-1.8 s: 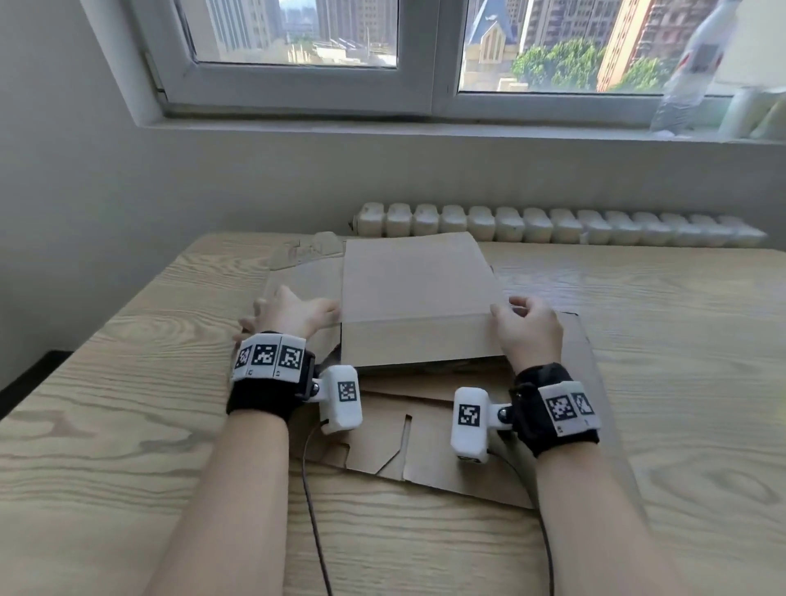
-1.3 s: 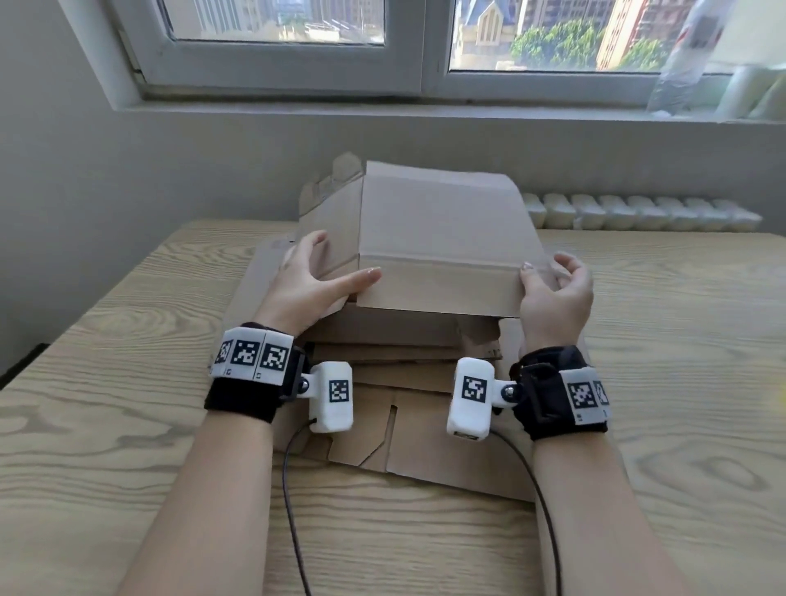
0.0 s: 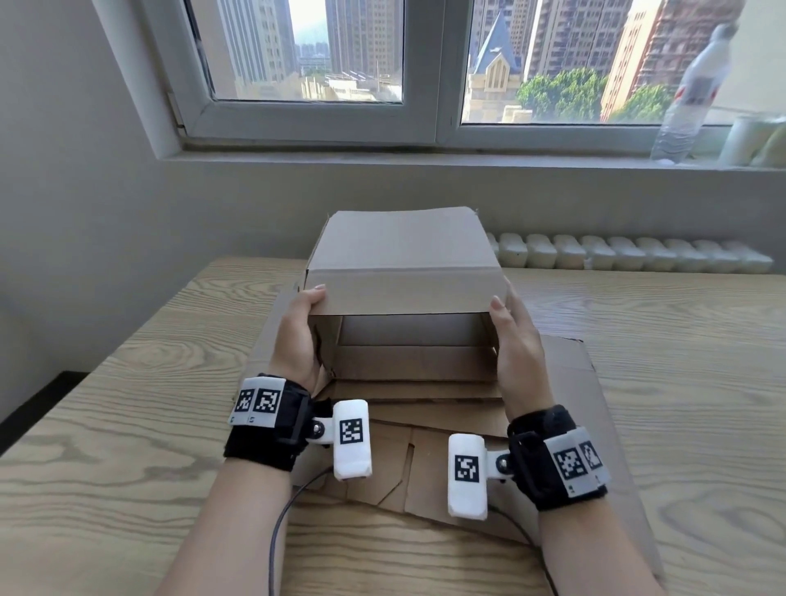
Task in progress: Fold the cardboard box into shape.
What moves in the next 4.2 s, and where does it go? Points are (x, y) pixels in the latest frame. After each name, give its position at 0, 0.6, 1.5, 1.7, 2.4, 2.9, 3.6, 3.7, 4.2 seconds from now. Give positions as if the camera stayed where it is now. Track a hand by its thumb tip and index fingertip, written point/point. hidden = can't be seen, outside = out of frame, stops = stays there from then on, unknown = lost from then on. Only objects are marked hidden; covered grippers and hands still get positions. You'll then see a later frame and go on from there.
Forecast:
brown cardboard box: (405, 290) (421, 286) (451, 199) (453, 199) (468, 226) (473, 213) (448, 211) (441, 220) (460, 228)
left hand: (331, 289)/(357, 291) (378, 315)/(328, 293) (365, 237)/(351, 193) (397, 223)/(392, 212) (416, 281)/(410, 231) (415, 266)/(408, 260) (417, 263)/(401, 228) (419, 267)/(397, 221) (416, 245)/(361, 205)
right hand: (494, 300)/(495, 273) (477, 334)/(495, 280) (509, 225)/(531, 189) (480, 254)/(514, 202) (501, 290)/(490, 281) (499, 277)/(507, 265) (500, 270)/(509, 251) (495, 271)/(502, 249) (512, 251)/(530, 251)

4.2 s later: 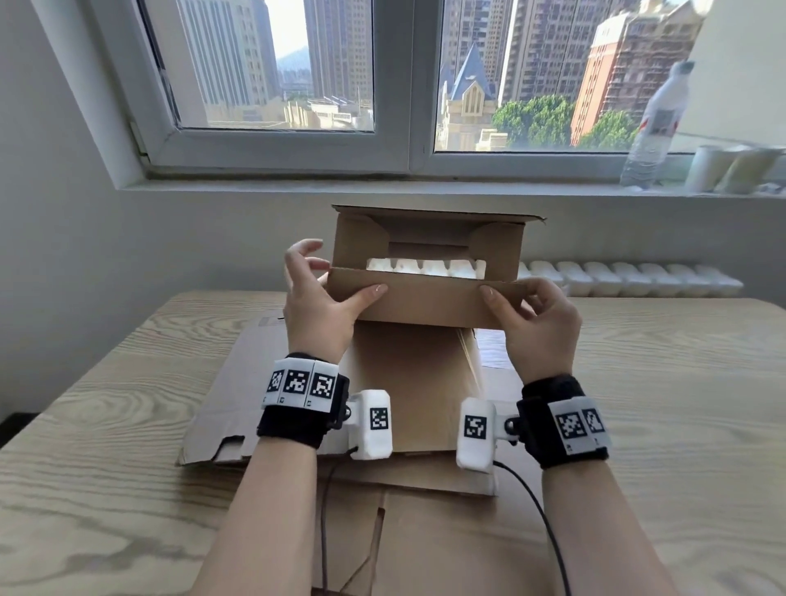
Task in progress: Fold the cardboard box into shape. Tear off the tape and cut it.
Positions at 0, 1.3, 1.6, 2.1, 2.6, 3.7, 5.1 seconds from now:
brown cardboard box: (427, 269) (434, 264) (429, 276) (425, 279) (433, 287) (418, 314) (418, 314)
yellow tape roll: hidden outside outside outside outside outside (640, 369)
left hand: (384, 285)/(323, 243) (361, 261)/(304, 192) (363, 257)/(316, 186) (344, 231)/(320, 210) (351, 267)/(341, 253) (506, 308)/(504, 270) outside/(773, 384)
right hand: (485, 289)/(503, 290) (527, 270)/(580, 190) (525, 268)/(533, 231) (514, 252)/(532, 234) (509, 269)/(527, 278) (636, 308)/(657, 276) outside

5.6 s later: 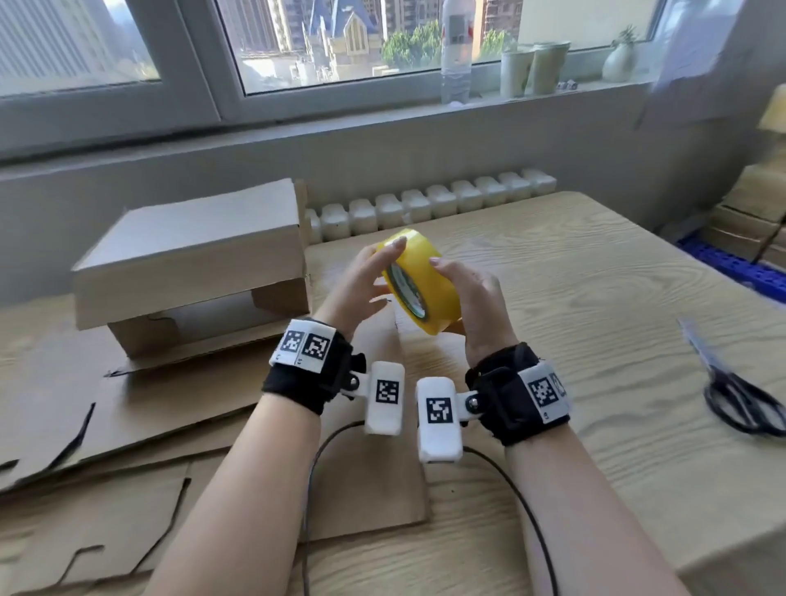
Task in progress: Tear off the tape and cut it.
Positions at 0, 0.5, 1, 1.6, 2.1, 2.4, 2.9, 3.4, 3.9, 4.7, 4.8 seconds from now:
yellow tape roll: (418, 281) (424, 286) (429, 297) (434, 302) (426, 297) (427, 298) (426, 294) (427, 298) (434, 301) stops
left hand: (409, 242)/(405, 249) (436, 263)/(419, 242) (411, 250)/(407, 263) (416, 255)/(418, 246) (422, 255)/(418, 270) (403, 250)/(408, 259) (425, 255)/(412, 261) (399, 246)/(405, 269) (424, 244)/(404, 287) (421, 244)/(400, 289) (425, 247)/(395, 280)
right hand: (429, 259)/(424, 289) (432, 268)/(418, 287) (423, 292)/(412, 273) (434, 287)/(425, 260) (424, 287)/(414, 269) (422, 285)/(416, 267) (424, 284)/(420, 265) (422, 292)/(416, 263) (432, 278)/(428, 267) (430, 276)/(425, 269) (437, 272)/(427, 268)

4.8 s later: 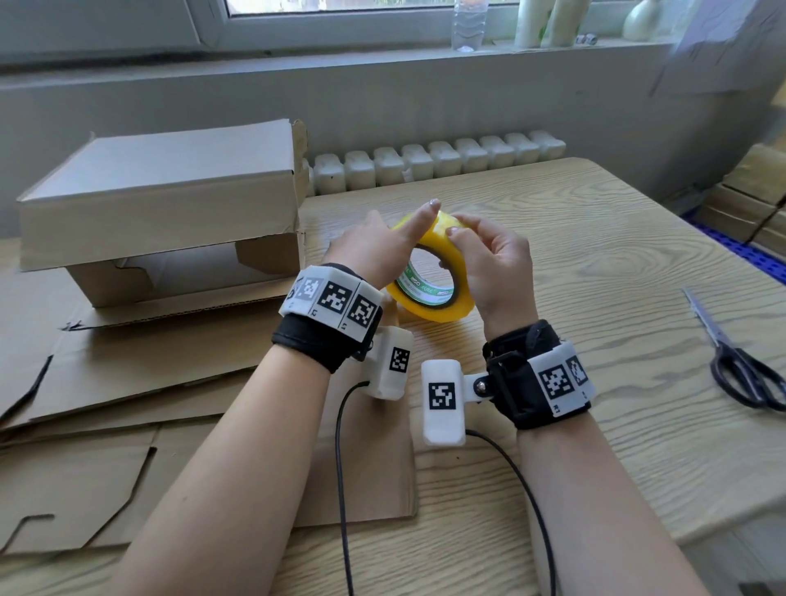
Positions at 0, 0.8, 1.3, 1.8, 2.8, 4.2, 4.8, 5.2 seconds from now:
yellow tape roll: (431, 267) (439, 267) (442, 268) (441, 267) (446, 270) (451, 271) (450, 271) (438, 268)
left hand: (440, 197)/(399, 236) (447, 202)/(438, 237) (445, 204)/(441, 236) (444, 203)/(439, 239) (452, 206)/(441, 237) (458, 209)/(443, 239) (460, 209)/(444, 242) (442, 203)/(428, 239)
right hand: (451, 226)/(440, 222) (466, 229)/(449, 219) (466, 236)/(451, 219) (470, 231)/(455, 225) (474, 229)/(463, 224) (483, 240)/(473, 227) (486, 241)/(474, 228) (466, 236)/(457, 223)

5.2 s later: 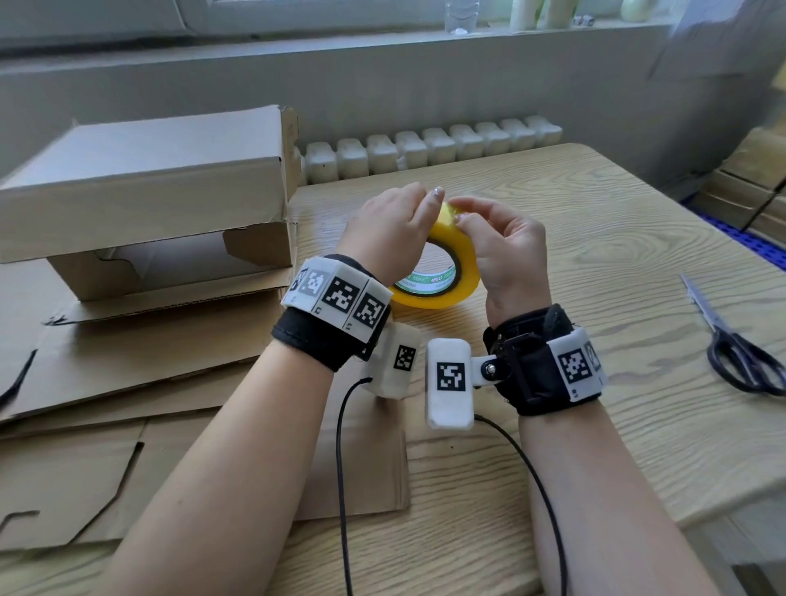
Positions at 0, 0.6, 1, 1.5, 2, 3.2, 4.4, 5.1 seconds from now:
yellow tape roll: (431, 256) (435, 255) (431, 254) (432, 255) (431, 254) (431, 256) (395, 231) (395, 241)
left hand: (434, 189)/(420, 226) (434, 189)/(421, 227) (429, 186)/(417, 223) (434, 189)/(422, 224) (430, 187)/(419, 223) (431, 188)/(417, 223) (430, 152)/(397, 191) (438, 170)/(411, 203)
right hand: (459, 223)/(450, 209) (458, 219)/(450, 209) (448, 219)/(447, 201) (455, 226)/(452, 202) (451, 221)/(453, 204) (453, 222)/(454, 207) (426, 203)/(443, 228) (441, 220)/(449, 243)

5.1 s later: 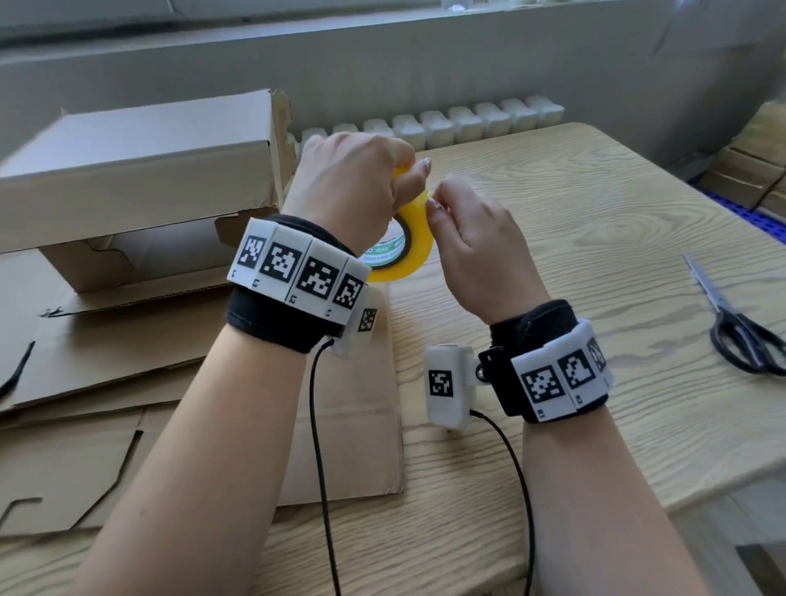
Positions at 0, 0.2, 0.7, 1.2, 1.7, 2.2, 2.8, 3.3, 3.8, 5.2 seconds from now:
left hand: (429, 150)/(402, 185) (426, 153)/(398, 190) (428, 149)/(398, 184) (433, 147)/(411, 178) (432, 144)/(410, 175) (439, 149)/(423, 171) (430, 139)/(405, 173) (430, 149)/(415, 179) (438, 151)/(413, 182) (418, 157)/(400, 187)
right hand: (434, 202)/(442, 225) (434, 205)/(442, 229) (437, 205)/(444, 227) (440, 212)/(446, 232) (444, 194)/(443, 223) (447, 207)/(448, 231) (433, 185)/(446, 222) (437, 201)/(441, 221) (446, 208)/(453, 228) (457, 201)/(457, 230)

